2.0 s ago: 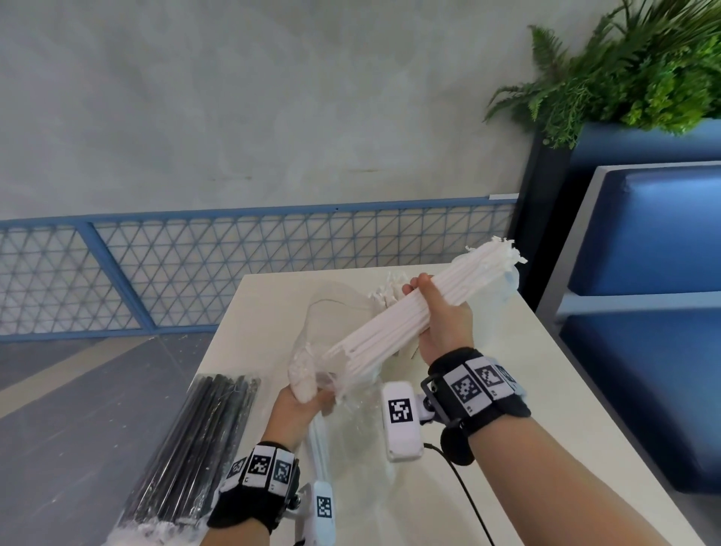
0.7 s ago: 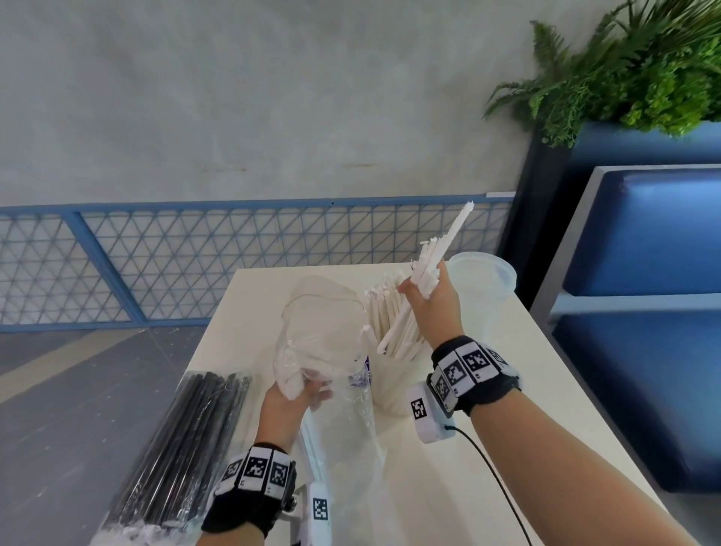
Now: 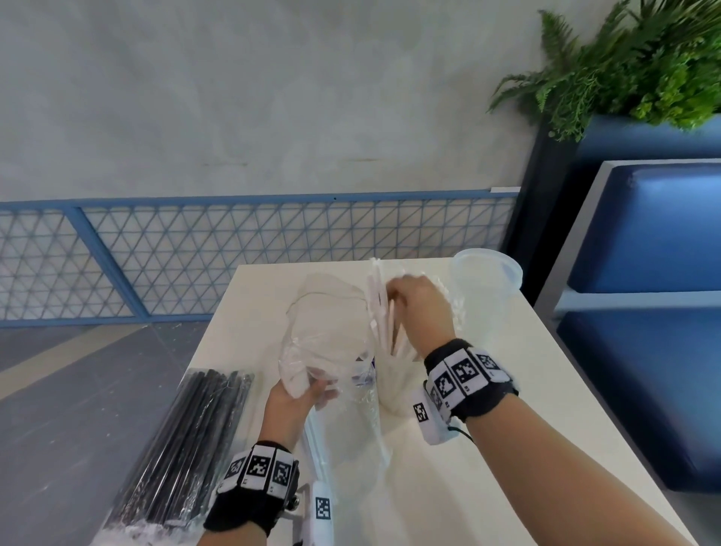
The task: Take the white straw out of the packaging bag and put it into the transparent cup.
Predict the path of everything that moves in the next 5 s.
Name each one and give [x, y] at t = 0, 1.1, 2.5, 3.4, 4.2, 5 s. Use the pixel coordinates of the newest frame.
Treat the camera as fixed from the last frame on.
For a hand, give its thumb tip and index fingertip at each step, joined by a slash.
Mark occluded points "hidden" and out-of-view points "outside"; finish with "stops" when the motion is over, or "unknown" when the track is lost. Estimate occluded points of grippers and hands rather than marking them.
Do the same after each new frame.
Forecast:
bunch of white wrapped straws: hidden hidden [362, 360] [438, 272] hidden hidden
clear plastic packaging bag: [335, 371] [335, 379] [344, 392] [335, 398] [306, 376] [354, 425]
left hand: [323, 379]/[324, 377] [322, 382]/[323, 379] [367, 423]/[355, 400] [324, 403]/[328, 405] [296, 375]/[310, 384] [337, 413]/[296, 359]
right hand: [401, 290]/[384, 289] [403, 296]/[414, 271] [356, 326]/[349, 343] [432, 232]/[424, 247] [388, 337]/[416, 291] [421, 435]/[419, 421]

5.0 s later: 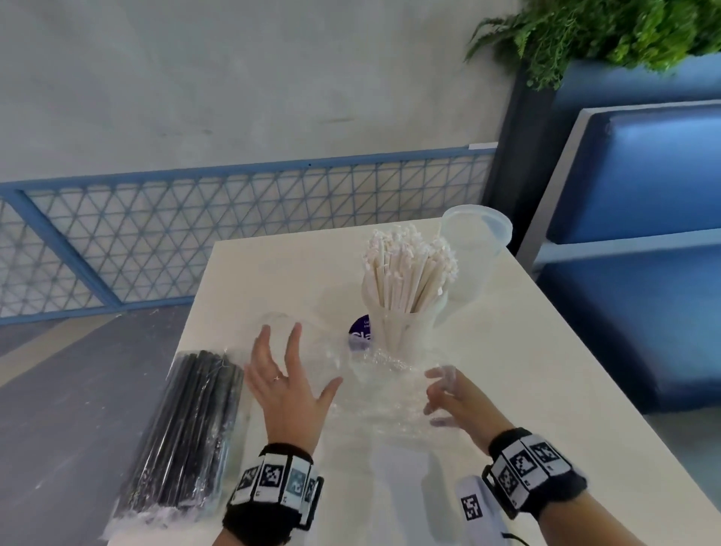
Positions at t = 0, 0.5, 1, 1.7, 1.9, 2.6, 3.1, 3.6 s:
clear plastic packaging bag: [360, 388] [412, 399] [455, 408] [459, 428] [456, 425] [477, 438] [448, 439] [448, 439]
left hand: [343, 378]/[296, 329] [339, 355]/[342, 377] [408, 394]/[405, 385] [431, 399]/[424, 365] [497, 457]/[468, 384] [500, 495]/[462, 396] [489, 410]/[439, 371] [401, 322]/[379, 270]
right hand: [427, 390]/[423, 378] [486, 374]/[484, 350] [517, 390]/[525, 333] [508, 432]/[507, 375] [508, 434]/[507, 371] [553, 484]/[522, 387] [512, 447]/[502, 357] [411, 314]/[445, 229]

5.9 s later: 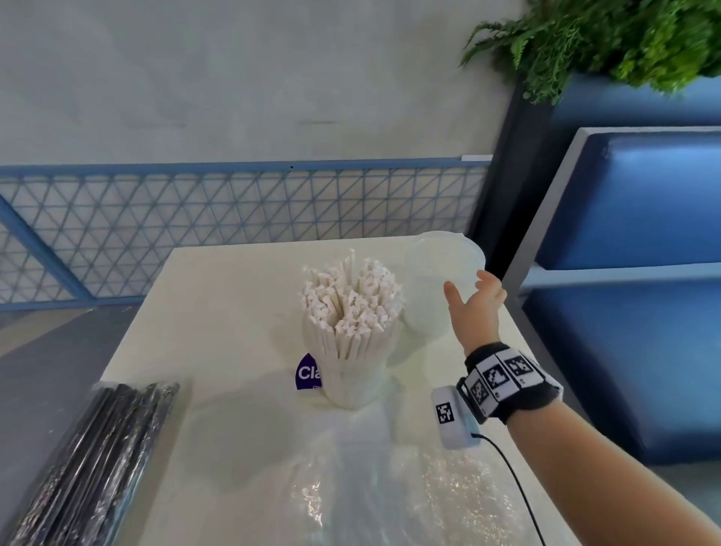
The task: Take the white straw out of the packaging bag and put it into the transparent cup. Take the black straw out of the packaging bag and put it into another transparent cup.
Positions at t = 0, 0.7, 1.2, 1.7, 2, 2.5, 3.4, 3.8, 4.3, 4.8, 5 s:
transparent plastic cup: [439, 281] hidden hidden [450, 328] stops
plastic bag of black straws: [96, 467] [96, 467] [96, 467] [96, 467] outside outside [206, 439] [264, 478] [281, 541] [385, 464] [405, 459]

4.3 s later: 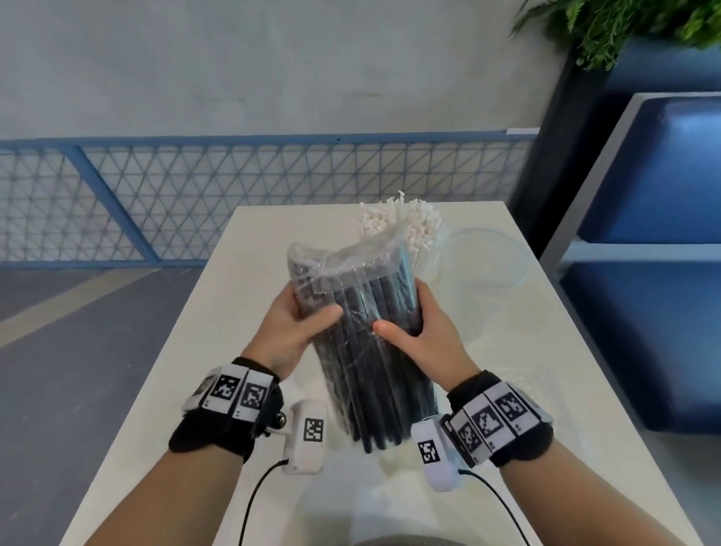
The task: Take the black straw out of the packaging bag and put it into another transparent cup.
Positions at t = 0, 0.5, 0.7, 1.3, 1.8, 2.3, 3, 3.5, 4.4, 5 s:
plastic bag of black straws: [363, 338] [421, 326] [433, 327] [432, 336] [434, 338] [417, 332] [406, 335] [407, 341] [401, 344] [400, 342]
bunch of black wrapped straws: hidden hidden hidden hidden hidden hidden hidden hidden [459, 259] [476, 221]
left hand: [351, 316]/[337, 285] [427, 327]/[417, 296] [440, 331]/[428, 300] [441, 339]/[421, 307] [451, 344]/[426, 312] [428, 339]/[404, 303] [415, 337]/[403, 292] [431, 356]/[420, 290] [421, 347]/[401, 295] [414, 344]/[395, 299]
right hand: [373, 323]/[394, 276] [468, 274]/[479, 259] [486, 271]/[496, 263] [487, 259]/[485, 258] [476, 261]/[474, 261] [473, 263]/[457, 266] [440, 260]/[437, 221] [445, 302]/[444, 304] [427, 277]/[452, 258] [439, 234]/[443, 231]

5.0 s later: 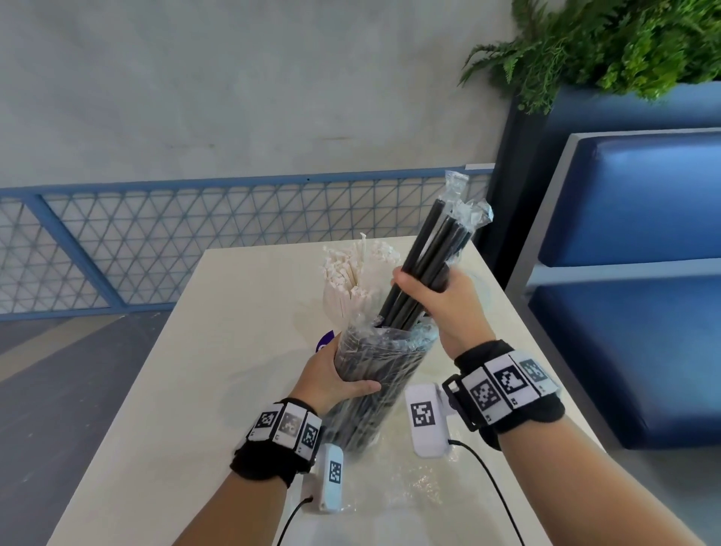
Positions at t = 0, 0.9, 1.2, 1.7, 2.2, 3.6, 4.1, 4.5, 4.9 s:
bunch of black wrapped straws: [428, 265] [548, 215] [567, 186] [467, 290] [481, 291] stops
left hand: [382, 386]/[362, 340] [380, 381]/[360, 339] [378, 379]/[359, 339] [378, 381]/[358, 339] [378, 391]/[354, 339] [373, 397]/[358, 356] [382, 394]/[363, 350] [372, 394]/[359, 355] [374, 397]/[361, 356]
right hand: [396, 277]/[401, 273] [519, 203]/[520, 204] [520, 194]/[529, 192] [454, 246]/[470, 233] [366, 353]/[347, 315] [372, 306]/[399, 264] [392, 300]/[424, 279] [411, 318]/[408, 292] [416, 288]/[419, 290]

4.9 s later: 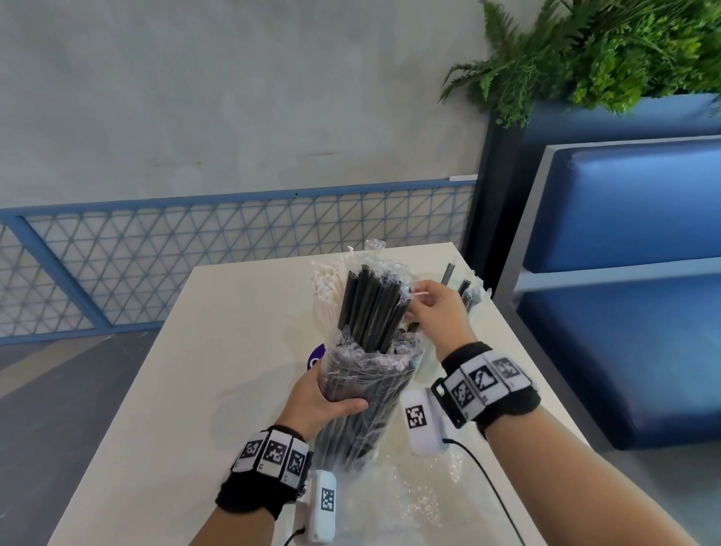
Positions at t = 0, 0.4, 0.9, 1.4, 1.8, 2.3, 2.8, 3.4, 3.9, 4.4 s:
plastic bag of black straws: [360, 403] [355, 397] [357, 403] [361, 402] [363, 403] [363, 401] [367, 400] [360, 387] [363, 383] [358, 383]
bunch of black wrapped straws: [374, 312] [360, 305] [373, 313] [397, 303] [408, 296] [414, 292] [436, 272] [529, 214] [448, 283] [434, 303]
left hand: [365, 408]/[351, 367] [360, 402]/[345, 367] [375, 406]/[356, 360] [363, 370]/[356, 347] [364, 371]/[358, 352] [363, 343]/[361, 326] [362, 339]/[355, 322] [348, 332]/[341, 313] [356, 334]/[346, 311] [349, 336]/[338, 309]
right hand: [403, 298]/[405, 300] [414, 282]/[420, 274] [348, 325]/[371, 300] [376, 291]/[382, 281] [387, 277]/[395, 268] [392, 271]/[394, 269] [397, 279]/[405, 272] [497, 203]/[507, 202] [439, 251]/[472, 218] [434, 274]/[445, 241]

